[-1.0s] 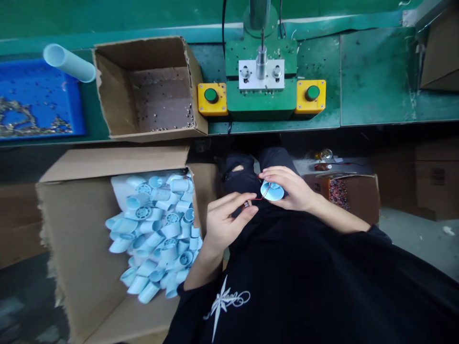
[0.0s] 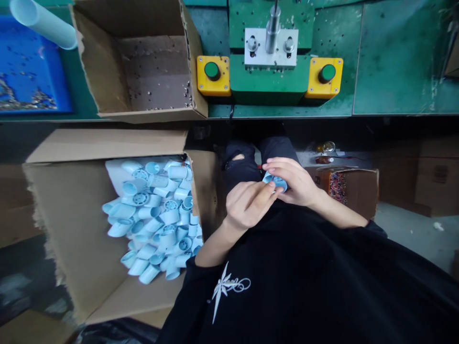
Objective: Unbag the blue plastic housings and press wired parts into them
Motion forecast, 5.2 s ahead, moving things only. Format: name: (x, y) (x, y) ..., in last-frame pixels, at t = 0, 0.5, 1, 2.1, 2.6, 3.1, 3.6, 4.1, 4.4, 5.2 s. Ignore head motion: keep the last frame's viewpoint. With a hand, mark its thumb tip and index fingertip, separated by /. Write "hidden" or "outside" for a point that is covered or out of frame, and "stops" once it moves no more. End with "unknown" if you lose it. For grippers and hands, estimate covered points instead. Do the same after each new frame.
light blue plastic housing: (275, 183) (273, 183) (271, 187) (269, 187) (272, 188) outside outside (279, 10) stops
small part with red and white wires: (273, 188) (265, 193) hidden (268, 187) (285, 129) outside hidden hidden hidden hidden
left hand: (275, 191)/(279, 186) (267, 192)/(268, 190) (265, 185)/(267, 183) (270, 183)/(255, 173) (281, 189)/(272, 156) (179, 87)/(177, 85) (185, 92)/(189, 105) (204, 78)/(212, 80) (220, 80)/(226, 85) unknown
right hand: (267, 194)/(265, 173) (266, 188)/(260, 177) (263, 191)/(255, 177) (260, 191)/(273, 170) (266, 193)/(261, 178) (290, 38)/outside (256, 15)/outside (331, 72)/(332, 64) (328, 82)/(327, 82) (334, 85)/(332, 83)

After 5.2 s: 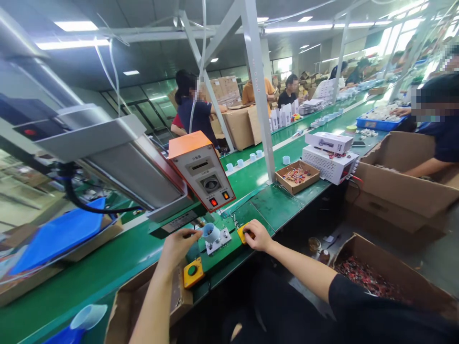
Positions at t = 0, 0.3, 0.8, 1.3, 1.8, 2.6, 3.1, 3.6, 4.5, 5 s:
light blue plastic housing: hidden hidden hidden hidden hidden hidden hidden outside (267, 303) (261, 307)
small part with red and white wires: hidden hidden hidden hidden hidden hidden outside outside (245, 325) (248, 337)
right hand: (245, 234)/(244, 234) (245, 234)/(244, 234) (245, 234)/(243, 234) (245, 234)/(243, 236) (222, 239)/(224, 213) unknown

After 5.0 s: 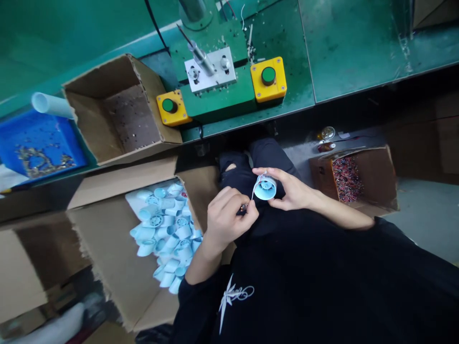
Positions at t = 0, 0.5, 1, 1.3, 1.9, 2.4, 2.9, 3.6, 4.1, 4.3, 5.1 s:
light blue plastic housing: (265, 187) (264, 187) (264, 187) (266, 186) (261, 187) (250, 201) outside (174, 9) (180, 24) stops
small part with red and white wires: (244, 207) (251, 209) (262, 197) (263, 194) (263, 188) (249, 135) outside hidden hidden hidden hidden
left hand: (249, 200)/(248, 211) (254, 201)/(253, 215) (263, 197)/(261, 207) (267, 196)/(268, 189) (261, 186)/(260, 183) (262, 197)/(256, 168) (148, 115)/(149, 117) (147, 119)/(159, 122) (157, 125)/(170, 126) (159, 126)/(170, 130) unknown
right hand: (268, 198)/(263, 168) (268, 194)/(256, 179) (266, 196)/(256, 180) (266, 195)/(256, 179) (263, 192)/(254, 180) (254, 199)/(242, 193) (193, 55)/outside (181, 59)/(181, 0) (262, 80)/(260, 74) (263, 79)/(260, 72) unknown

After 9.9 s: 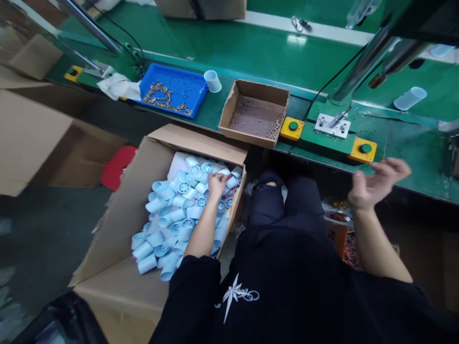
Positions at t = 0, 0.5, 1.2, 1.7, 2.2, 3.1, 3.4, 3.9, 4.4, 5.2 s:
light blue plastic housing: hidden hidden (301, 228) (312, 220) (313, 218) (325, 206) (324, 205) (319, 206) (312, 209) (304, 211)
small part with red and white wires: (227, 178) (212, 182) (284, 215) (289, 212) (295, 208) (306, 206) (303, 204) (303, 201) (308, 203) hidden
left hand: (225, 176)/(227, 178) (219, 176)/(222, 181) (287, 217)/(277, 223) unknown
right hand: (356, 171)/(369, 165) (317, 199)/(316, 188) (301, 218)/(293, 219) (322, 207)/(310, 208) (317, 202)/(310, 207) (317, 209)/(323, 194) (316, 207)/(324, 193) (314, 209)/(317, 194) (307, 210)/(308, 197) (304, 210)/(303, 197)

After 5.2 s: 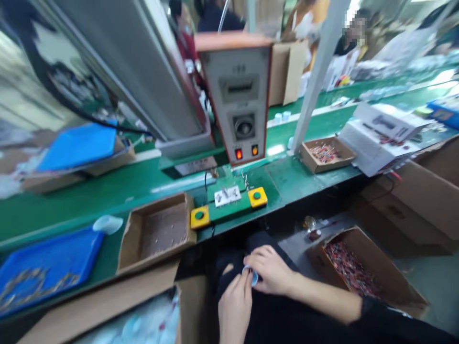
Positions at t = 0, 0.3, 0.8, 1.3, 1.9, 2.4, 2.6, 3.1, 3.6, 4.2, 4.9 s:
light blue plastic housing: (252, 277) (249, 272) (250, 285) (253, 272) (228, 186) (219, 181) (221, 184) (225, 187) stops
small part with red and white wires: hidden hidden hidden (252, 269) (229, 184) hidden hidden hidden hidden hidden hidden
left hand: (245, 275)/(250, 268) (243, 273)/(250, 266) (251, 273)/(245, 253) (228, 263)/(229, 252) (183, 226)/(184, 223) (181, 220)/(182, 222) (179, 217)/(183, 214) (201, 216)/(203, 217) (209, 193)/(209, 192) (216, 181)/(213, 183) (222, 182)/(221, 186)
right hand: (250, 277)/(242, 264) (249, 278)/(241, 262) (248, 290)/(240, 278) (251, 294)/(240, 267) (224, 195)/(227, 175) (214, 189)/(220, 172) (214, 192)/(220, 177) (254, 200)/(253, 198) (255, 198)/(254, 198) stops

